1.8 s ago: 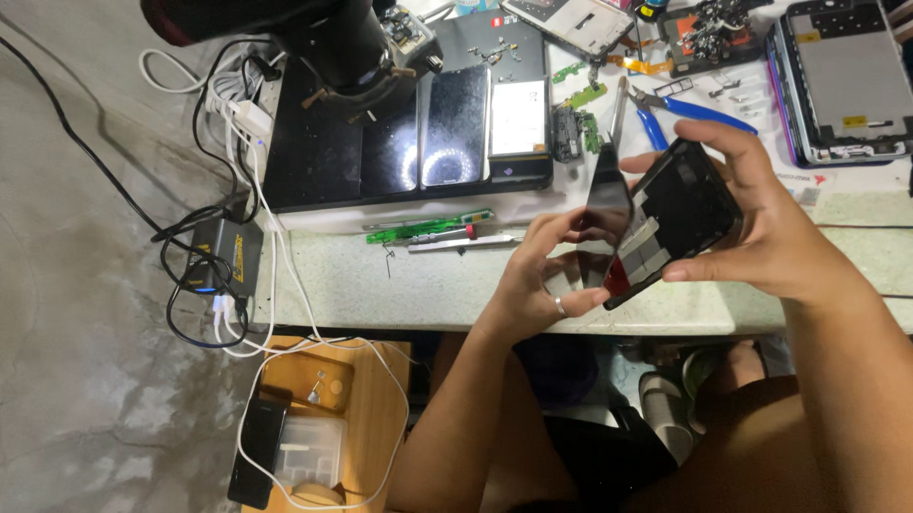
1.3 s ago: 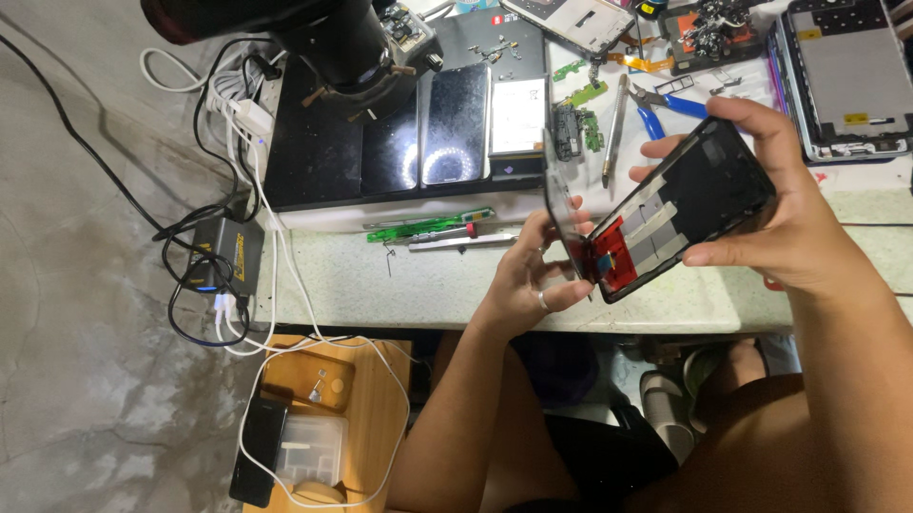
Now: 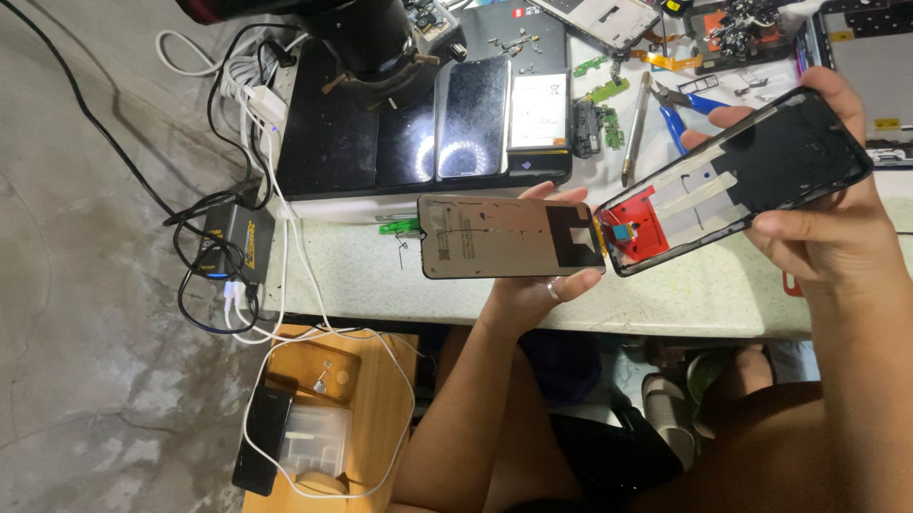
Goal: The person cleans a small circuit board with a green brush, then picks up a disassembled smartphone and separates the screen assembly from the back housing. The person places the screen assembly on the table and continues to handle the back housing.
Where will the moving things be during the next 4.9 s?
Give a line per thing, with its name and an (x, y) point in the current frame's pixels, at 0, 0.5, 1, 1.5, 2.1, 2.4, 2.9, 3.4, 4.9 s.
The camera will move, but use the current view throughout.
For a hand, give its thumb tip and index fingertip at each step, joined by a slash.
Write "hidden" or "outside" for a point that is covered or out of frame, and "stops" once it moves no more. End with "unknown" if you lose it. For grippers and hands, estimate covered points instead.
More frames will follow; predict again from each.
phone screen assembly with flex cable: (506, 237) (499, 236) (499, 229) (503, 227) (547, 257) (561, 269) (525, 243) (542, 257) (534, 256)
phone back housing with red panel: (732, 181) (722, 191) (723, 207) (716, 213) (701, 274) (697, 278) (674, 274) (680, 280) (676, 284)
left hand: (600, 277)/(557, 185) (590, 273)/(545, 185) (584, 266)/(543, 183) (588, 262)/(544, 183) (609, 285)/(601, 222) (614, 293)/(591, 210) (602, 285)/(570, 187) (620, 291)/(623, 248) (615, 286)/(577, 191)
right hand: (738, 227)/(807, 76) (737, 231)/(794, 99) (747, 249)/(795, 124) (760, 259)/(787, 140) (712, 265)/(701, 228) (652, 259)/(643, 206) (637, 246)/(602, 206) (627, 243)/(621, 225) (627, 229)/(618, 222)

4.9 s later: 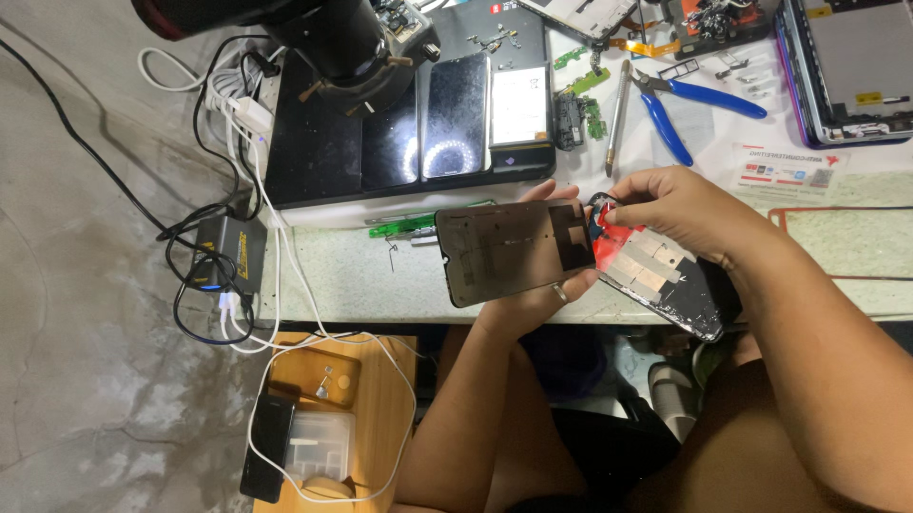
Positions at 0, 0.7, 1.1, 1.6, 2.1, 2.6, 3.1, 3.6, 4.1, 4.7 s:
phone screen assembly with flex cable: (515, 249) (495, 235) (498, 241) (502, 246) (529, 275) (663, 379) (674, 415) (690, 430) (699, 424) (684, 418)
phone back housing with red panel: (662, 271) (672, 272) (669, 272) (673, 274) (666, 255) (657, 213) (666, 227) (662, 231) (662, 236) (647, 233)
left hand: (597, 275)/(554, 182) (577, 281)/(539, 182) (576, 289)/(546, 186) (579, 286)/(574, 214) (570, 256)/(561, 217) (697, 338)/(721, 348) (708, 356)/(752, 383) (725, 371)/(759, 379) (726, 369)/(772, 383) (710, 371)/(747, 378)
right hand: (610, 218)/(601, 212) (629, 234)/(621, 219) (621, 234)/(616, 225) (619, 236)/(605, 218) (637, 214)/(625, 189) (680, 219)/(691, 187) (709, 217)/(725, 196) (700, 230)/(686, 218) (671, 233)/(688, 220) (671, 226)/(671, 215)

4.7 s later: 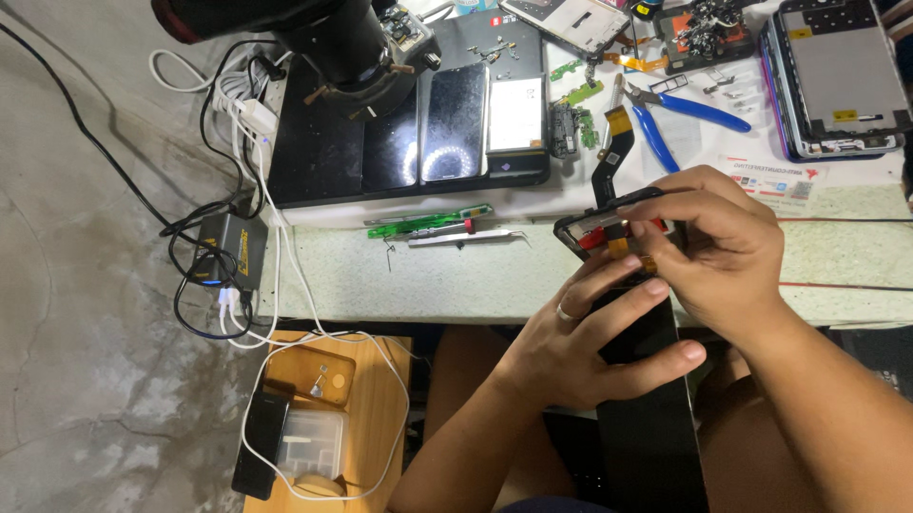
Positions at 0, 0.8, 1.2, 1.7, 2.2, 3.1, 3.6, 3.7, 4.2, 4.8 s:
phone screen assembly with flex cable: (645, 399) (647, 404) (653, 410) (650, 420) (528, 385) (412, 272) (435, 266) (451, 257) (484, 221) (527, 220)
phone back housing with red panel: (616, 231) (623, 211) (633, 199) (664, 198) (679, 221) (623, 273) (620, 281) stops
left hand: (671, 357)/(698, 361) (668, 355)/(709, 355) (673, 369)/(713, 361) (672, 389)/(714, 390) (539, 302)/(523, 252) (439, 256)/(455, 208) (456, 254)/(492, 208) (465, 252)/(516, 211) (492, 222)/(564, 219) (503, 236)/(554, 248)
right hand: (637, 224)/(636, 213) (646, 209)/(648, 187) (652, 199)/(650, 179) (684, 164)/(688, 141) (672, 168)/(674, 142) (540, 267)/(547, 230) (563, 228)/(554, 215) (568, 225)/(559, 209) (588, 259)/(570, 239) (555, 243)/(557, 242)

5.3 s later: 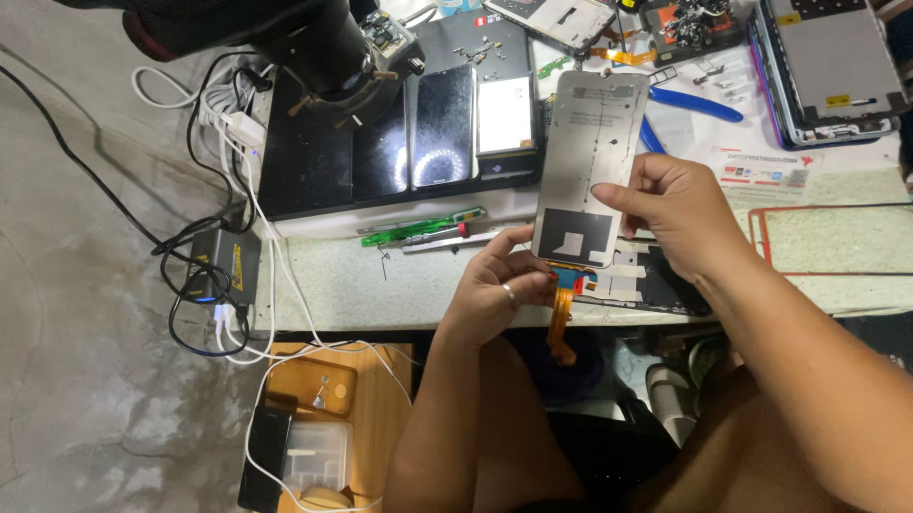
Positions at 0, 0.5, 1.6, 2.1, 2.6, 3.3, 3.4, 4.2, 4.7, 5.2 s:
phone screen assembly with flex cable: (589, 171) (574, 170) (565, 187) (549, 190) (544, 189) (581, 196) (583, 199) (604, 172) (544, 169) (597, 179)
left hand: (541, 277)/(545, 231) (552, 258)/(541, 223) (544, 271)/(532, 237) (526, 262)/(527, 241) (525, 267)/(520, 248) (547, 276)/(545, 256) (546, 275)/(543, 255) (558, 259)/(556, 233) (552, 255)/(540, 230) (603, 294)/(591, 264)
right hand: (602, 192)/(626, 206) (586, 194)/(615, 207) (576, 233)/(584, 222) (563, 265)/(565, 210) (562, 266)/(545, 214) (592, 192)/(590, 179) (604, 168)/(589, 174) (646, 132)/(616, 154) (553, 226)/(574, 181) (669, 165)/(569, 183)

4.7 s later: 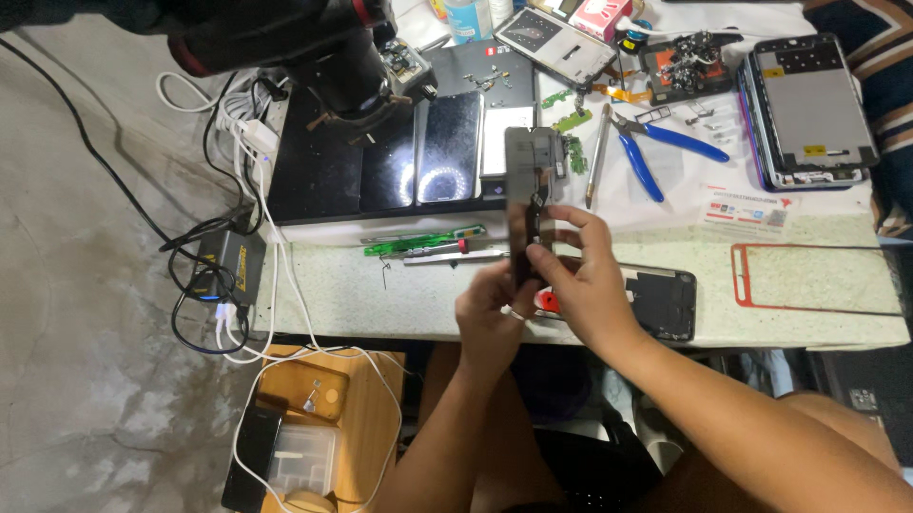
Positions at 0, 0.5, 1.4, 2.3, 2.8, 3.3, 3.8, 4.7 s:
phone screen assembly with flex cable: (529, 207) (577, 217) (567, 230) (446, 148) (451, 148) (456, 144) (451, 157) (451, 157)
left hand: (534, 283)/(524, 259) (576, 321)/(566, 294) (534, 291)/(521, 257) (425, 177)/(416, 151) (445, 177)/(435, 165) (486, 209)/(463, 197) (555, 334)/(554, 315) (544, 335)/(540, 327)
right hand: (536, 256)/(558, 218) (638, 211)/(553, 218) (606, 228)/(572, 220) (624, 230)/(592, 227) (627, 225)/(599, 226) (646, 233)/(626, 228) (649, 352)/(627, 274) (671, 343)/(659, 267)

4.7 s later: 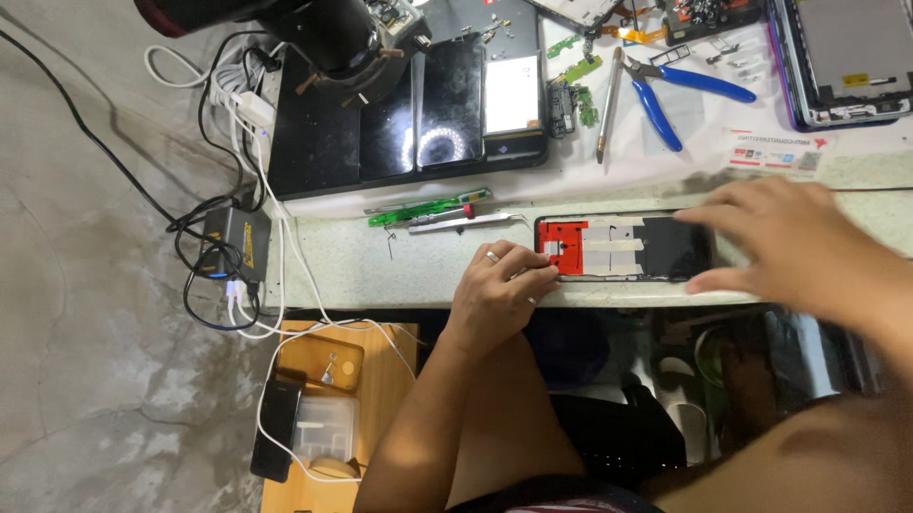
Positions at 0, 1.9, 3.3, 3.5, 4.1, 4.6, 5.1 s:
phone back housing with red panel: (623, 248) (632, 291) (631, 292) (622, 287) (606, 283) stops
curved metal tweezers: (468, 222) (468, 222) (493, 236) (514, 268) (493, 299) stops
right hand: (694, 288)/(680, 208) (694, 292)/(656, 255) (652, 299)/(630, 252) (619, 306)/(620, 244) (598, 294)/(610, 244) stops

